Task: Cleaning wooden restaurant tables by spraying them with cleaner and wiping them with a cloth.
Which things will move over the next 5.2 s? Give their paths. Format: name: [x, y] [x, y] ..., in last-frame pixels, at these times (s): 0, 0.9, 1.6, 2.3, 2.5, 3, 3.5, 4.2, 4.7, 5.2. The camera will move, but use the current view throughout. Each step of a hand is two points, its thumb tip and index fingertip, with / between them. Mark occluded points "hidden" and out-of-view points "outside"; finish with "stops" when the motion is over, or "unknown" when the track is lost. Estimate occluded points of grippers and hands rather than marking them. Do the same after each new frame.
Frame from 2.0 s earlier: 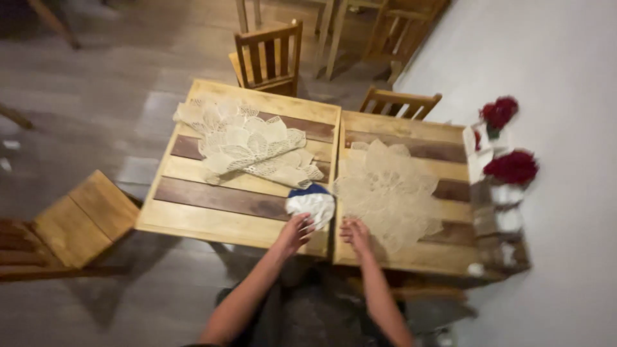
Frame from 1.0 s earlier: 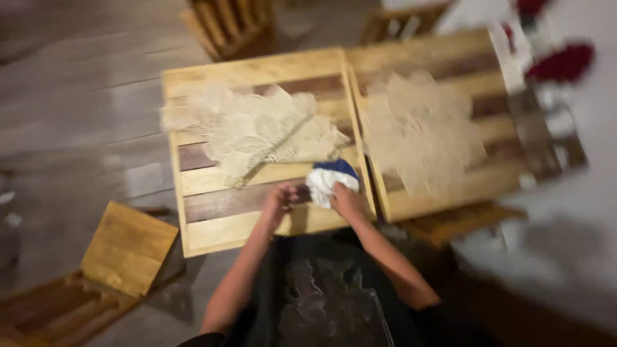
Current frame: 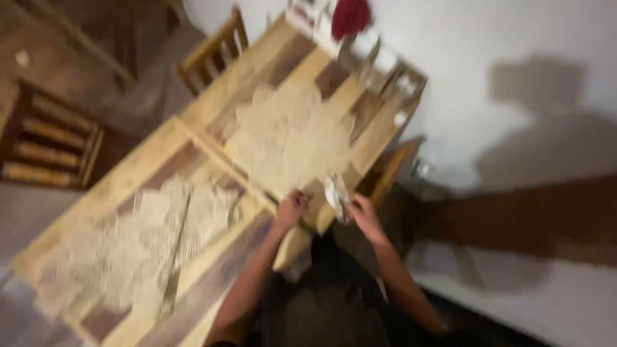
white, blue and orange cloth: [336, 196] [374, 163] [362, 253] [403, 275] [401, 263] [419, 220] [370, 230] [342, 234] [337, 209] [256, 281]
cream flower-shaped lace placemat: [291, 138] [293, 141] [299, 238] [316, 186] [345, 181] [361, 193] [321, 175] [323, 174] [295, 198] [265, 255]
left hand: [307, 197]/[307, 195] [321, 166]/[318, 151] [309, 281]/[313, 267] [315, 233]/[314, 220] [325, 219]/[337, 204] [340, 204]/[349, 197] [305, 216]/[299, 215] [320, 214]/[296, 218] [260, 236]/[250, 227] [245, 308]/[244, 306]
right hand: [347, 204]/[347, 207] [379, 176]/[379, 177] [366, 262]/[369, 268] [402, 287]/[402, 293] [402, 275]/[401, 280] [407, 229]/[405, 220] [379, 235]/[384, 232] [351, 235]/[354, 232] [347, 210]/[352, 212] [271, 283]/[268, 273]

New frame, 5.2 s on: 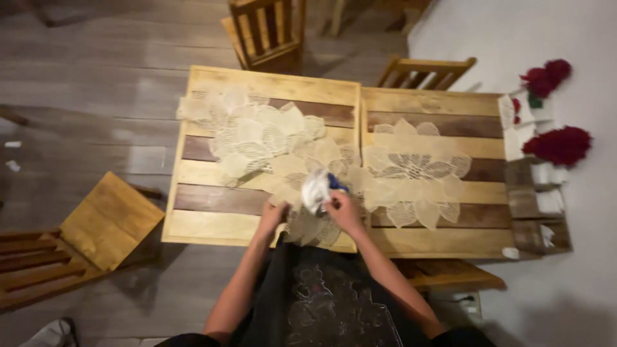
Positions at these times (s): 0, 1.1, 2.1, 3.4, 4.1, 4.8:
white, blue and orange cloth: [320, 190] [276, 189] [322, 260] [274, 200] [222, 224] [243, 229]
cream flower-shaped lace placemat: [318, 193] [268, 201] [288, 238] [238, 221] stops
left hand: [285, 201]/[285, 200] [241, 216]/[245, 219] [268, 260]/[268, 250] [190, 219]/[203, 213] [192, 226]/[202, 228] [196, 219]/[205, 221]
right hand: [324, 203]/[328, 196] [273, 204]/[277, 193] [330, 258]/[324, 255] [282, 212]/[279, 188] [211, 246]/[211, 216] [250, 235]/[242, 223]

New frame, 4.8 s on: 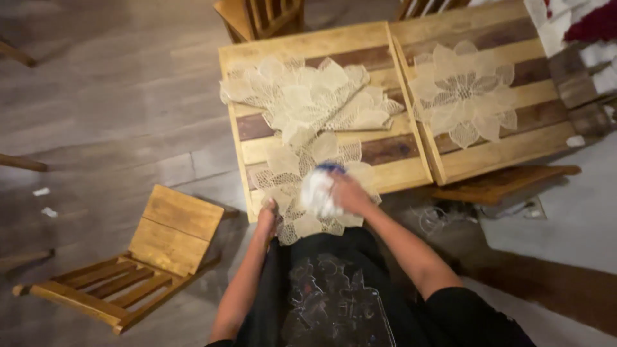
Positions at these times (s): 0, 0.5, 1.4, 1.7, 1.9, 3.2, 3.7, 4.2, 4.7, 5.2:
white, blue and orange cloth: [324, 190] [305, 208] [326, 180] [352, 180] [369, 150] [319, 144] [316, 147] [362, 188] [370, 184] [381, 168]
cream flower-shaped lace placemat: [312, 188] [315, 188] [322, 178] [332, 156] [324, 102] [314, 135] [320, 132] [368, 160] [367, 180] [352, 171]
left hand: [271, 197]/[278, 198] [274, 203]/[281, 203] [292, 192]/[292, 189] [315, 181]/[322, 163] [328, 151]/[329, 138] [319, 174]/[283, 161] [320, 175]/[294, 158] [339, 208]/[337, 178] [314, 188]/[311, 175] [343, 188]/[327, 180]
right hand: [332, 194]/[321, 185] [313, 215]/[296, 207] [331, 180]/[333, 172] [352, 182]/[350, 176] [376, 152]/[375, 145] [318, 160]/[316, 141] [319, 167]/[311, 151] [363, 197]/[361, 188] [381, 183]/[375, 171] [397, 170]/[393, 158]

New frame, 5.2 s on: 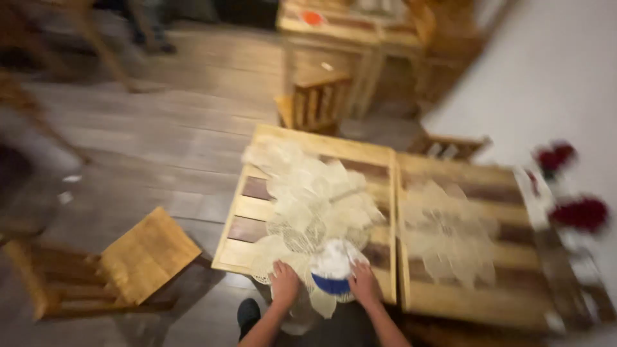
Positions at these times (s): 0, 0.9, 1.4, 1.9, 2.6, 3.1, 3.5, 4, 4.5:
white, blue and orange cloth: [336, 267] [314, 265] [303, 250] [299, 247] [353, 252] [316, 273] [330, 243] [288, 216] [326, 223]
cream flower-shaped lace placemat: [310, 258] [307, 254] [318, 264] [314, 249] [319, 245] [316, 244] [318, 245] [308, 256] [320, 243]
left hand: [295, 270]/[284, 256] [282, 257]/[278, 238] [280, 252]/[287, 241] [278, 250]/[287, 235] [306, 291]/[302, 253] [301, 288]/[293, 253] [289, 255]/[290, 244] [274, 254]/[279, 228] [287, 228]/[288, 215]
right hand: [350, 275]/[350, 262] [322, 269]/[319, 265] [301, 254]/[301, 240] [299, 256]/[299, 236] [355, 267]/[358, 249] [330, 289]/[320, 271] [330, 262]/[336, 246] [296, 226]/[303, 212] [317, 248]/[329, 227]

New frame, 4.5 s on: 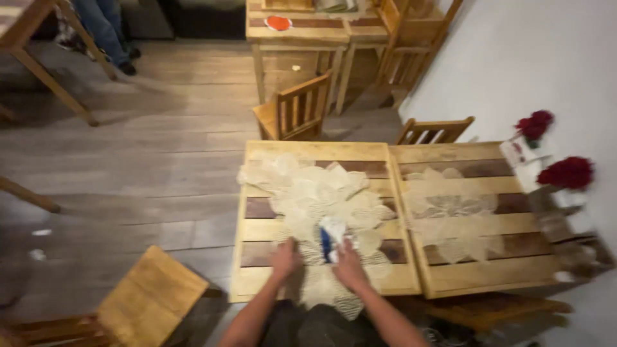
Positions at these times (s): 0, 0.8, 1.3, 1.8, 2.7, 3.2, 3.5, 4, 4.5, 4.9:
white, blue and orange cloth: [334, 239] [327, 242] [332, 258] [336, 276] [368, 254] [361, 251] [354, 252] [355, 252] [363, 239] [363, 239]
cream flower-shaped lace placemat: [333, 260] [326, 255] [330, 271] [335, 269] [336, 264] [333, 253] [327, 248] [325, 256] [334, 250] [329, 257]
left hand: [296, 256]/[293, 242] [298, 264]/[282, 247] [299, 264]/[264, 248] [316, 307]/[312, 272] [318, 293]/[323, 280] [331, 287]/[322, 281] [318, 279]/[317, 270] [309, 285]/[313, 278] [316, 283]/[322, 272] [309, 292]/[318, 279]
right hand: [333, 266]/[338, 243] [330, 271]/[328, 241] [336, 280]/[335, 258] [337, 298]/[340, 285] [367, 276]/[369, 261] [366, 286]/[363, 272] [352, 287]/[352, 274] [368, 272]/[377, 259] [416, 258]/[426, 247] [458, 257]/[467, 246]

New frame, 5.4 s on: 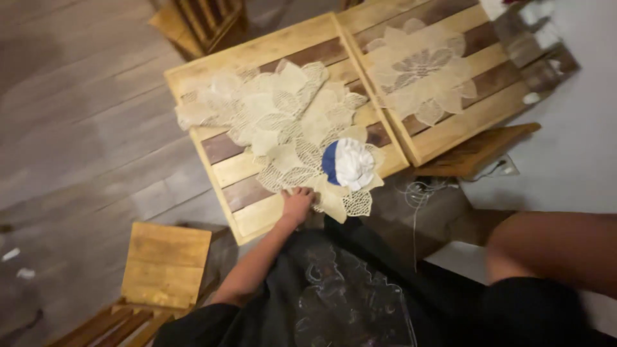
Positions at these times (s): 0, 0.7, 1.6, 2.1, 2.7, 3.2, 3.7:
white, blue and orange cloth: [348, 163] [340, 167] [350, 142] [353, 124] [345, 125] stops
cream flower-shaped lace placemat: [319, 174] [316, 181] [329, 179] [312, 166] [295, 184] [302, 183] [294, 183]
left hand: [310, 212]/[313, 198] [292, 201]/[281, 187] [307, 208]/[300, 203] [278, 198]/[276, 185] [272, 214]/[276, 200] [273, 198]/[274, 184] [283, 176]/[273, 172]
right hand: [457, 136]/[462, 122] [337, 199]/[334, 171] [353, 149]/[347, 139] [348, 127]/[341, 106] [322, 176]/[314, 169] [325, 201]/[318, 195] [316, 205]/[312, 191]

